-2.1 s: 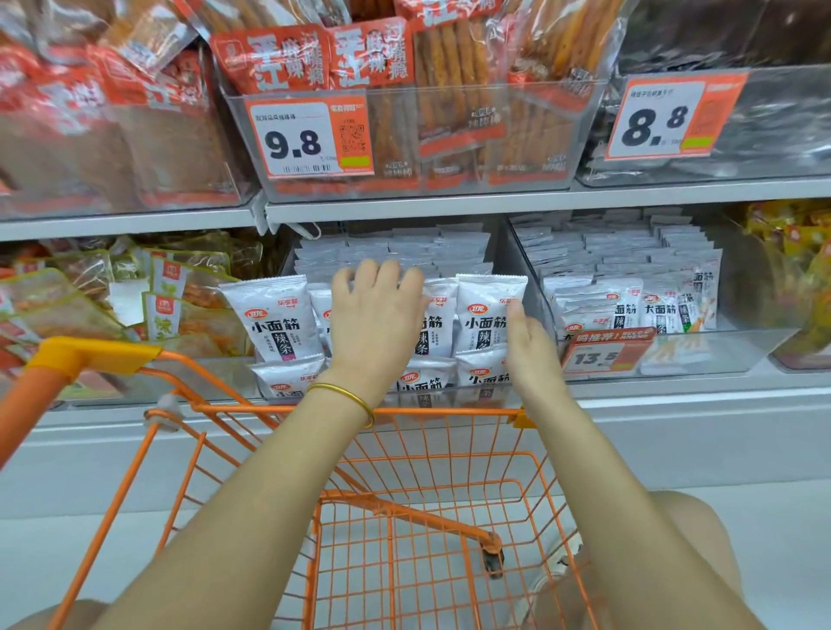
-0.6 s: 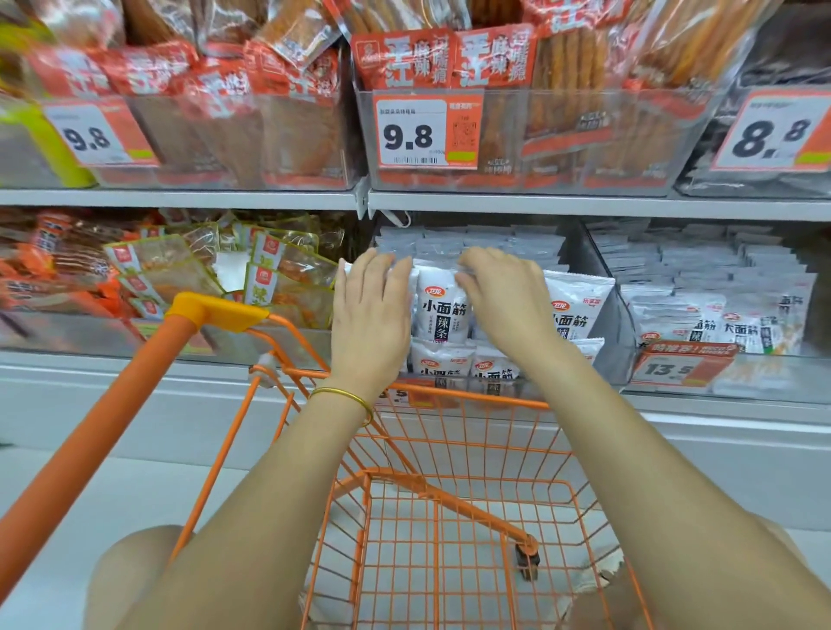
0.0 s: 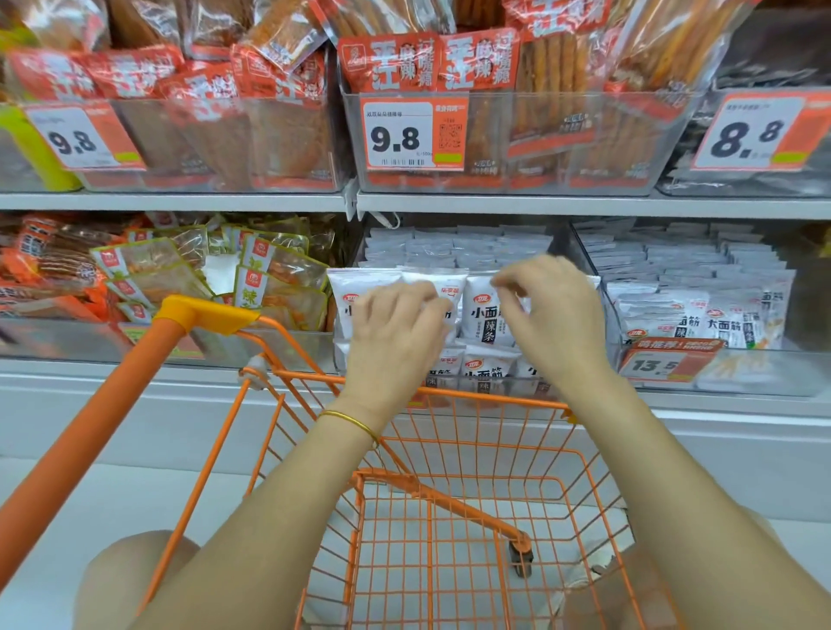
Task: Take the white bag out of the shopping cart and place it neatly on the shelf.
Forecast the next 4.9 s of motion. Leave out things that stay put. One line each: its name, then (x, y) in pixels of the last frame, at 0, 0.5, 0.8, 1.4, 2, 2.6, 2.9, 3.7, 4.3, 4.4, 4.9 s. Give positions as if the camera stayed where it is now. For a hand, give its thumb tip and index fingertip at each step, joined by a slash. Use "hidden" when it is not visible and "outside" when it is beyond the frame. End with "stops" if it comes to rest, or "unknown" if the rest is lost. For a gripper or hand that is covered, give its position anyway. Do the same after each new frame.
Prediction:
white snack bag: (571, 305) (554, 300) (554, 300) (554, 300) (555, 307) (558, 308) (560, 307) (571, 310) (571, 310) (572, 311) (564, 302)
left hand: (438, 316)/(438, 299) (448, 359)/(459, 330) (448, 356)/(456, 343) (472, 351)/(482, 345) (458, 301)/(470, 281) (451, 300)/(475, 278) (451, 297)/(475, 277) (456, 361)/(457, 346) (439, 354)/(449, 324) (440, 355)/(450, 324) (413, 368)/(415, 366)
right hand: (504, 284)/(495, 283) (515, 337)/(500, 334) (511, 335)/(508, 332) (561, 332)/(550, 326) (579, 280)/(574, 268) (587, 293)/(577, 273) (587, 292)/(577, 271) (564, 352)/(550, 320) (517, 285)/(512, 269) (516, 285)/(510, 271) (525, 379)/(521, 371)

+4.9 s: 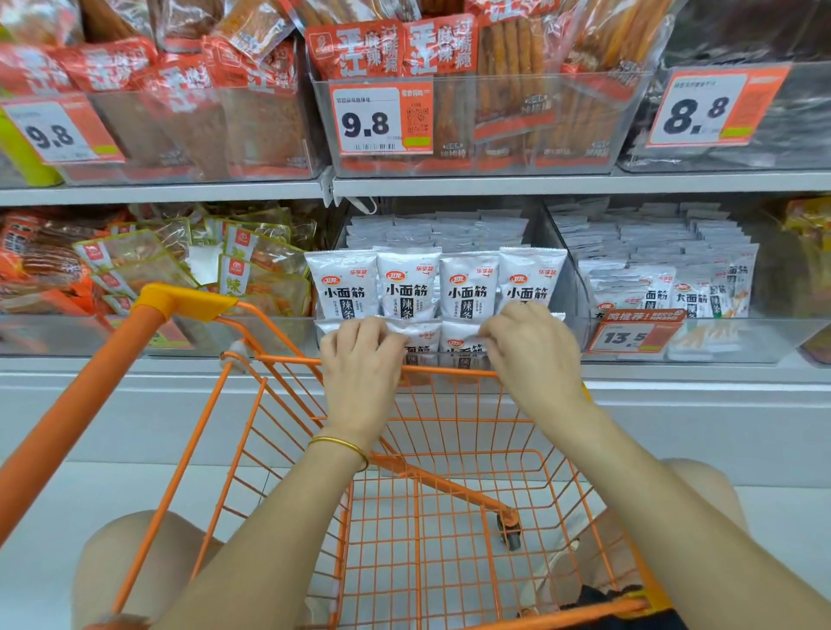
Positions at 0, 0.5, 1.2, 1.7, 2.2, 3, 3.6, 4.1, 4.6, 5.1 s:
orange wire shopping cart: (405, 483) (405, 483) (405, 483) (405, 483) (405, 483) (405, 483) (405, 483) (405, 483) (405, 483) (358, 490)
clear plastic bin of white snack bags: (441, 307) (440, 306) (442, 288) stops
white snack bag: (528, 281) (528, 281) (528, 281) (528, 281) (528, 281) (528, 281) (520, 245) (517, 252) stops
left hand: (392, 346)/(394, 344) (377, 354)/(379, 356) (374, 328)/(379, 331) (372, 343)/(380, 338) (383, 340)/(384, 335) (411, 312)/(423, 277) (410, 326)/(420, 285) (463, 339)/(452, 292) (450, 360)/(436, 320) (374, 418)/(351, 364)
right hand: (500, 352)/(495, 345) (497, 346)/(498, 347) (480, 314)/(492, 315) (482, 310)/(492, 308) (477, 312)/(489, 308) (494, 249)/(476, 239) (512, 262)/(493, 231) (531, 327)/(535, 268) (501, 352)/(488, 319) (444, 376)/(425, 369)

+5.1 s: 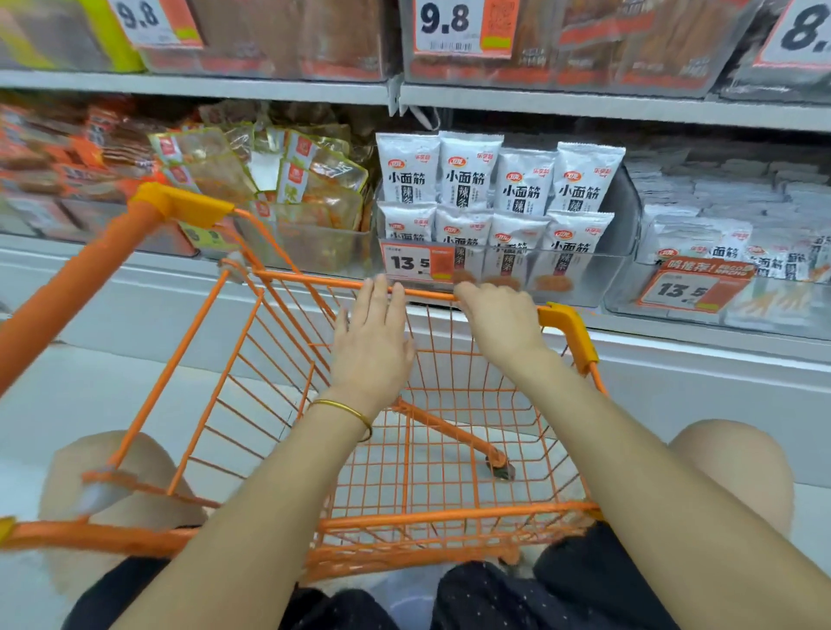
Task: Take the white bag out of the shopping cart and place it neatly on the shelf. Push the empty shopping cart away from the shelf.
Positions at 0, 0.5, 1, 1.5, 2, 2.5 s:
orange wire shopping cart: (383, 409) (285, 391) (169, 406) outside outside outside
left hand: (412, 329)/(396, 274) (288, 310)/(284, 268) (172, 355)/(164, 324) outside outside outside
right hand: (484, 300)/(466, 293) (378, 282)/(363, 282) (251, 279)/(228, 267) (87, 293)/(90, 292) (14, 260)/(18, 259) (14, 214)/(15, 208)

